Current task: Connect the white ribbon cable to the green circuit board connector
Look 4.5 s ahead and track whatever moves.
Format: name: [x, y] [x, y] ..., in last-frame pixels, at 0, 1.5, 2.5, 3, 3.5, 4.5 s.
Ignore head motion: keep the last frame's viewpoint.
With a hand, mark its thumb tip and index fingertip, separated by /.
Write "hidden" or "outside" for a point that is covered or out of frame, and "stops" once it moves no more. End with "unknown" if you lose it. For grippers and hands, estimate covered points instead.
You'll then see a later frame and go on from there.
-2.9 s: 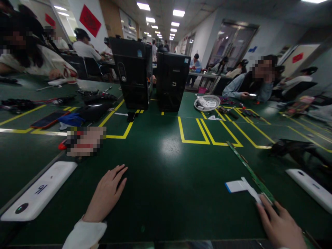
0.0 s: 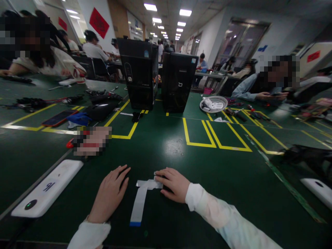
white ribbon cable: [142, 193] [142, 193] [142, 193] [142, 193] [142, 193] [151, 185]
long green circuit board: [275, 171] [268, 176] [204, 157] [163, 156] [158, 156] [157, 156]
left hand: [128, 180]/[129, 168] [128, 180]/[129, 168] [129, 180]/[129, 168] [129, 180]/[130, 168] [128, 180]/[129, 168] [156, 191]/[161, 178]
right hand: [162, 193]/[154, 180] [259, 178]/[265, 177] [212, 173]/[209, 161] [168, 174]/[168, 161] [176, 170]/[173, 158] [184, 169]/[180, 160]

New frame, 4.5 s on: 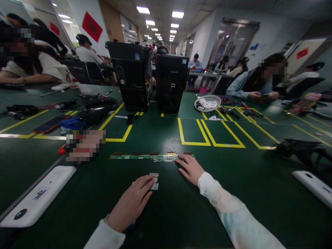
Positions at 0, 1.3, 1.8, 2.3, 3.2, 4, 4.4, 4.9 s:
white ribbon cable: [146, 187] [159, 174] [158, 174] [158, 172] [158, 173] [168, 171] [168, 171] [157, 178]
left hand: [150, 192]/[156, 179] [171, 180]/[172, 168] [171, 179]/[173, 168] [170, 177]/[173, 167] [174, 174]/[173, 164] [168, 168]/[167, 158] [125, 188]/[124, 175] [124, 186]/[123, 172]
right hand: [180, 169]/[175, 160] [180, 168]/[175, 160] [180, 169]/[175, 160] [180, 169]/[175, 160] [179, 170]/[174, 160] [179, 170]/[175, 160] [179, 170]/[175, 160] [170, 176]/[166, 164]

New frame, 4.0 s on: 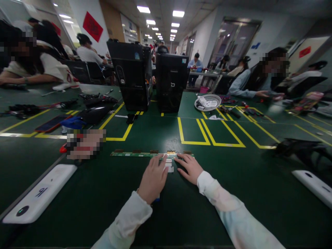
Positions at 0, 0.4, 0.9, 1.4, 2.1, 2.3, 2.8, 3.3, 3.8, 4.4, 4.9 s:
white ribbon cable: [167, 169] [167, 169] [156, 176] [177, 187] [243, 192] [244, 184] [247, 158] [247, 161] [211, 161] [197, 166] [197, 166]
long green circuit board: [153, 155] [152, 155] [150, 155] [168, 163] [255, 183] [261, 181] [267, 166] [266, 163] stops
left hand: [167, 167]/[167, 156] [124, 186]/[124, 173] [124, 184]/[123, 170] [124, 184]/[122, 171] [124, 184]/[122, 171] [124, 184]/[123, 171] [124, 184]/[123, 171] [124, 184]/[122, 171] [121, 182]/[121, 170] [81, 147]/[84, 142] [80, 147]/[83, 142]
right hand: [179, 169]/[174, 159] [179, 168]/[174, 158] [170, 175]/[165, 163] [191, 184]/[185, 173] [262, 209]/[261, 196] [260, 198]/[263, 190] [258, 168]/[263, 169] [257, 167]/[261, 168] [223, 166]/[222, 157] [208, 169]/[206, 158] [208, 170]/[205, 158]

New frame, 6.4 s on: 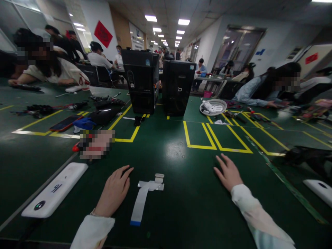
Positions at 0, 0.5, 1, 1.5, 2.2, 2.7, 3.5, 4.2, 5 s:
white ribbon cable: [143, 194] [143, 194] [143, 194] [143, 194] [143, 194] [143, 194] [157, 189] [162, 183] [163, 183]
long green circuit board: [276, 170] [277, 173] [264, 172] [230, 165] [173, 157] [159, 163] stops
left hand: [129, 178]/[132, 168] [129, 178]/[132, 168] [129, 178]/[132, 168] [129, 178]/[132, 168] [129, 178]/[132, 168] [129, 178]/[133, 168] [167, 197]/[171, 183] [176, 190]/[178, 177] [176, 188]/[179, 175]
right hand: [216, 168]/[217, 158] [269, 176]/[277, 176] [260, 183]/[264, 176] [239, 187]/[238, 173] [191, 177]/[185, 164] [181, 180]/[175, 168] [183, 177]/[177, 167] [183, 177]/[177, 167] [184, 180]/[178, 167]

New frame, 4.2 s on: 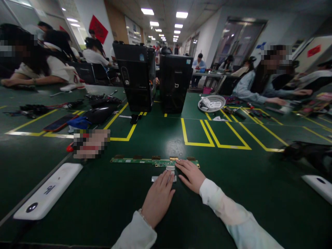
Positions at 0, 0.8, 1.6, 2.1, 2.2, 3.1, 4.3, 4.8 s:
white ribbon cable: [159, 181] [159, 181] [158, 187] [159, 187] [159, 187] [224, 195] [250, 158] [248, 160]
long green circuit board: [155, 163] [155, 162] [154, 162] [154, 162] [154, 162] [227, 173] [270, 164] [270, 164]
left hand: [173, 189]/[175, 175] [173, 186]/[176, 174] [140, 186]/[144, 173] stops
right hand: [180, 175]/[174, 165] [181, 178]/[174, 165] [180, 176]/[174, 165] [172, 184]/[166, 171] [173, 184]/[167, 172] [239, 199]/[231, 186] [259, 169]/[263, 167] [259, 166]/[262, 167]

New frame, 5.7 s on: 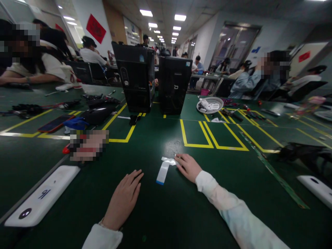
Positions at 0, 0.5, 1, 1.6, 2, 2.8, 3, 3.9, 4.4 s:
white ribbon cable: [164, 166] [144, 199] stops
long green circuit board: [269, 166] [269, 166] [269, 166] [267, 164] [258, 163] [217, 164] [198, 158] [156, 159] [156, 159]
left hand: [140, 185]/[143, 173] [136, 182]/[136, 171] [136, 183]/[136, 172] [136, 183]/[137, 171] [136, 183]/[137, 172] [137, 183]/[137, 172] [137, 183]/[137, 172] [136, 183]/[137, 171] [143, 187]/[145, 174]
right hand: [178, 165]/[174, 159] [161, 196]/[154, 183] [217, 156]/[220, 149] [254, 162]/[264, 165] [250, 164]/[259, 164] [228, 178]/[225, 167] [211, 172]/[207, 162] [174, 177]/[171, 161] [180, 173]/[177, 163]

